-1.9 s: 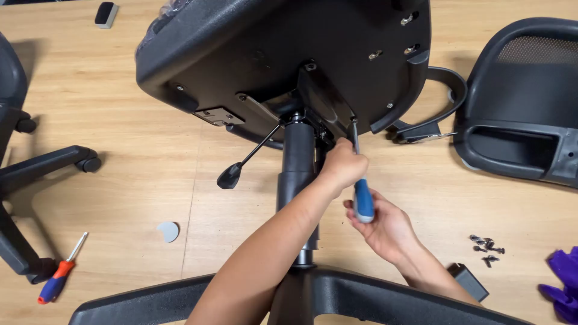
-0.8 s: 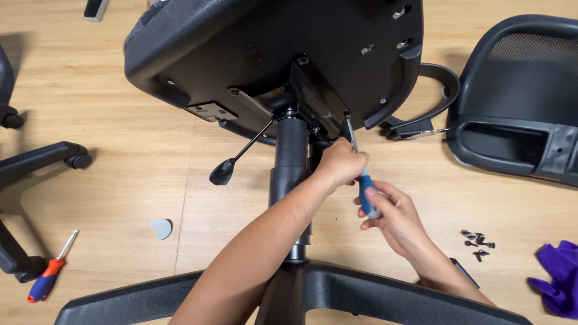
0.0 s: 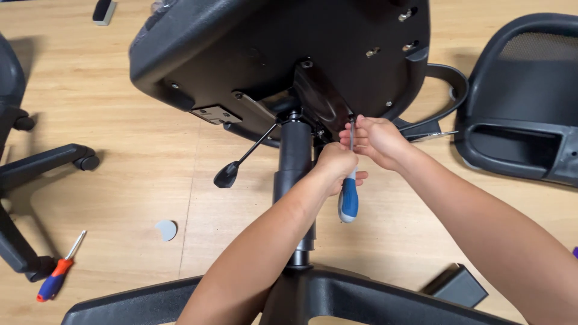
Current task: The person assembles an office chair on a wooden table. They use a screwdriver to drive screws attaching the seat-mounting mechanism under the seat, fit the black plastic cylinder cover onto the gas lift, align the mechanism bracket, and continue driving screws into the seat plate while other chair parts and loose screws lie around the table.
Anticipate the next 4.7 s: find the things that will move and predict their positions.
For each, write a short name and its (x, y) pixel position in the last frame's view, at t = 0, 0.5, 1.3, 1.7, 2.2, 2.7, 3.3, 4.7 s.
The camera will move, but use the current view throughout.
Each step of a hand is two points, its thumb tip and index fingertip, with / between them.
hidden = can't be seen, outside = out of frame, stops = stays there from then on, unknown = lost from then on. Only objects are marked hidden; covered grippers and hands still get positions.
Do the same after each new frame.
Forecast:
blue and gray screwdriver: (350, 179) (354, 193) (354, 209) (384, 171) (256, 146) (255, 149) (250, 147) (249, 145)
small dark screw: (352, 117) (357, 131) (441, 208) (498, 261) hidden hidden hidden hidden
small dark screw: (238, 95) (238, 95) (238, 95) (238, 95) (238, 95) (258, 87) stops
left hand: (354, 161)/(355, 151) (358, 166)/(366, 158) (368, 189)/(368, 192) (391, 143)/(392, 149) (256, 119)/(261, 117) stops
right hand: (360, 116)/(347, 127) (358, 129)/(364, 130) (477, 238)/(486, 244) (418, 169)/(411, 184) (246, 173)/(244, 175) (252, 174)/(244, 172) (243, 172)/(239, 174) (237, 184)/(235, 172)

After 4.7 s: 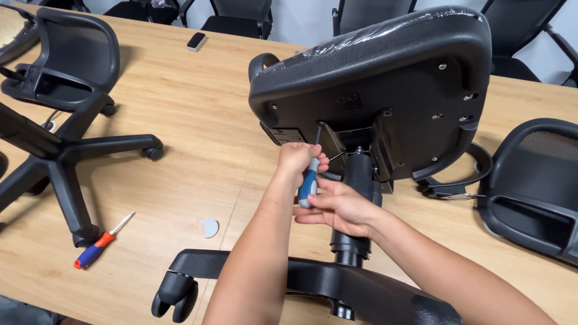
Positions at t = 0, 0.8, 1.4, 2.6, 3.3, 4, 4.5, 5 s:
blue and gray screwdriver: (312, 167) (306, 172) (309, 166) (305, 171) (298, 161) (294, 169) stops
left hand: (319, 145)/(319, 149) (312, 146)/(315, 156) (318, 141)/(315, 148) (315, 155)/(309, 154) (311, 148)/(303, 151) (302, 138)/(306, 146) (301, 204)/(277, 184) (309, 202)/(289, 183)
right hand: (307, 194)/(298, 186) (303, 195)/(295, 183) (304, 190)/(298, 184) (294, 195)/(298, 185) (310, 169)/(309, 161) (290, 183)/(281, 177) (281, 176)/(286, 182) (289, 162)/(292, 162)

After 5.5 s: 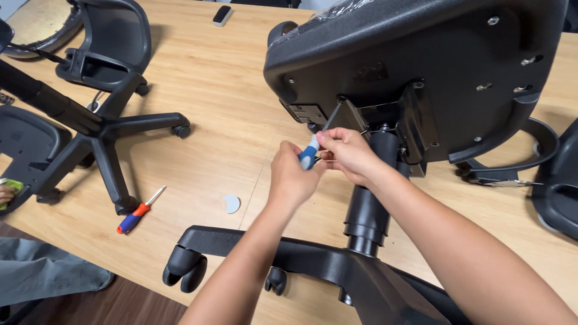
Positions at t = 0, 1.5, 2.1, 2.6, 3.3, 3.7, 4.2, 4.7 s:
left hand: (325, 161)/(304, 159) (319, 162)/(308, 163) (308, 147)/(317, 158) (305, 150)/(310, 155) (317, 149)/(308, 154) (310, 147)/(319, 153) (305, 150)/(315, 156) (308, 145)/(313, 156)
right hand: (320, 136)/(318, 139) (329, 121)/(326, 123) (330, 117)/(322, 116) (341, 109)/(323, 106) (342, 107)/(331, 105) (343, 107)/(327, 102) (342, 107)/(326, 102) (335, 101)/(329, 106)

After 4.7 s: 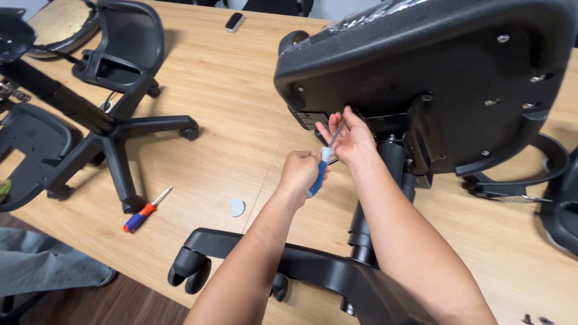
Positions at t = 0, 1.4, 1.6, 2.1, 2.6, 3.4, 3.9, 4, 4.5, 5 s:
blue and gray screwdriver: (325, 155) (331, 159) (324, 172) (376, 181) (475, 216) (469, 195) (441, 172) (433, 175) (422, 173) (416, 174)
black office chair seat: (415, 77) (415, 77) (415, 77) (415, 77) (415, 77) (415, 77) (415, 77) (442, 88) (427, 83) (433, 86)
small dark screw: hidden hidden hidden (414, 145) (468, 222) (533, 314) stops
left hand: (320, 150)/(324, 161) (319, 146)/(330, 158) (340, 166)/(332, 178) (384, 189)/(379, 190) (480, 228)/(479, 217) (484, 202)/(475, 197) (369, 113)/(360, 106) (347, 97)/(334, 79) (362, 89)/(370, 37) (373, 93)/(383, 49)
right hand: (347, 107)/(341, 112) (345, 110)/(340, 116) (346, 116)/(340, 122) (425, 153)/(419, 144) (527, 221)/(529, 220) (502, 231)/(502, 230) (424, 204)/(426, 194) (425, 203)/(426, 195) (418, 203)/(414, 192) (408, 199)/(406, 192)

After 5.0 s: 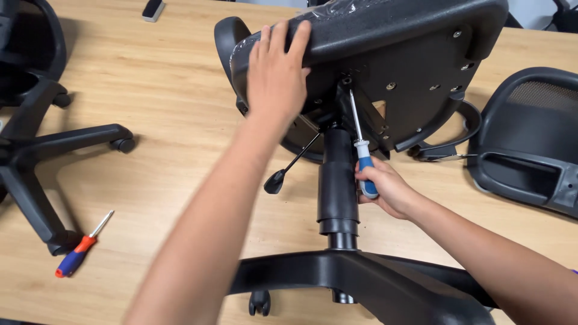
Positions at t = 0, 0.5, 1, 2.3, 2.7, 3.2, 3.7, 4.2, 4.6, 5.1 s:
blue and gray screwdriver: (363, 150) (402, 169) (374, 200) hidden (331, 227) (334, 219) (332, 223) (334, 224) (332, 220) (330, 216)
black office chair seat: (366, 61) (360, 82) stops
left hand: (311, 74)/(314, 25) (344, 162)/(311, 154) (333, 148)/(337, 163) (315, 173)/(317, 181) (310, 146)/(318, 159) (342, 146)/(332, 157) (340, 145)/(332, 156) (340, 144)/(331, 154) (340, 144)/(334, 155) (319, 132)/(330, 153)
right hand: (359, 175)/(356, 168) (402, 182)/(402, 187) (374, 215)/(365, 208) (330, 216)/(318, 209) (331, 217)/(320, 205) (333, 213)/(320, 207) (332, 212)/(319, 204) (330, 211)/(318, 205) (323, 215)/(314, 207) (318, 221)/(318, 216)

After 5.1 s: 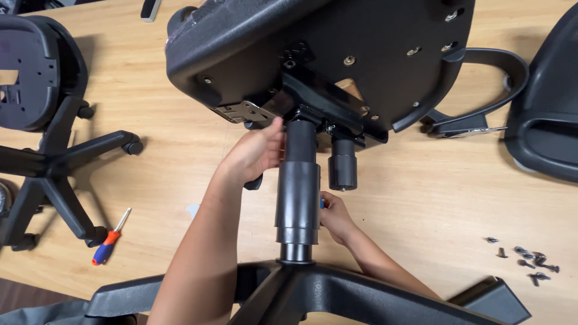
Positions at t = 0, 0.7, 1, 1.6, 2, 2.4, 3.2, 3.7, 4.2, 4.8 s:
left hand: (278, 117)/(297, 138) (303, 154)/(310, 161) (305, 154)/(313, 163) (309, 166)/(314, 174) (305, 162)/(312, 171) (298, 149)/(312, 161) (308, 168)/(313, 176) (306, 165)/(311, 175) (304, 165)/(310, 179) (308, 166)/(314, 175)
right hand: (308, 209)/(310, 203) (300, 207)/(301, 195) (305, 216)/(297, 207) (304, 213)/(302, 201) (315, 210)/(312, 193) (306, 209)/(308, 198) (313, 205)/(306, 198) (309, 213)/(301, 200) (305, 213)/(298, 199) (307, 214)/(307, 199)

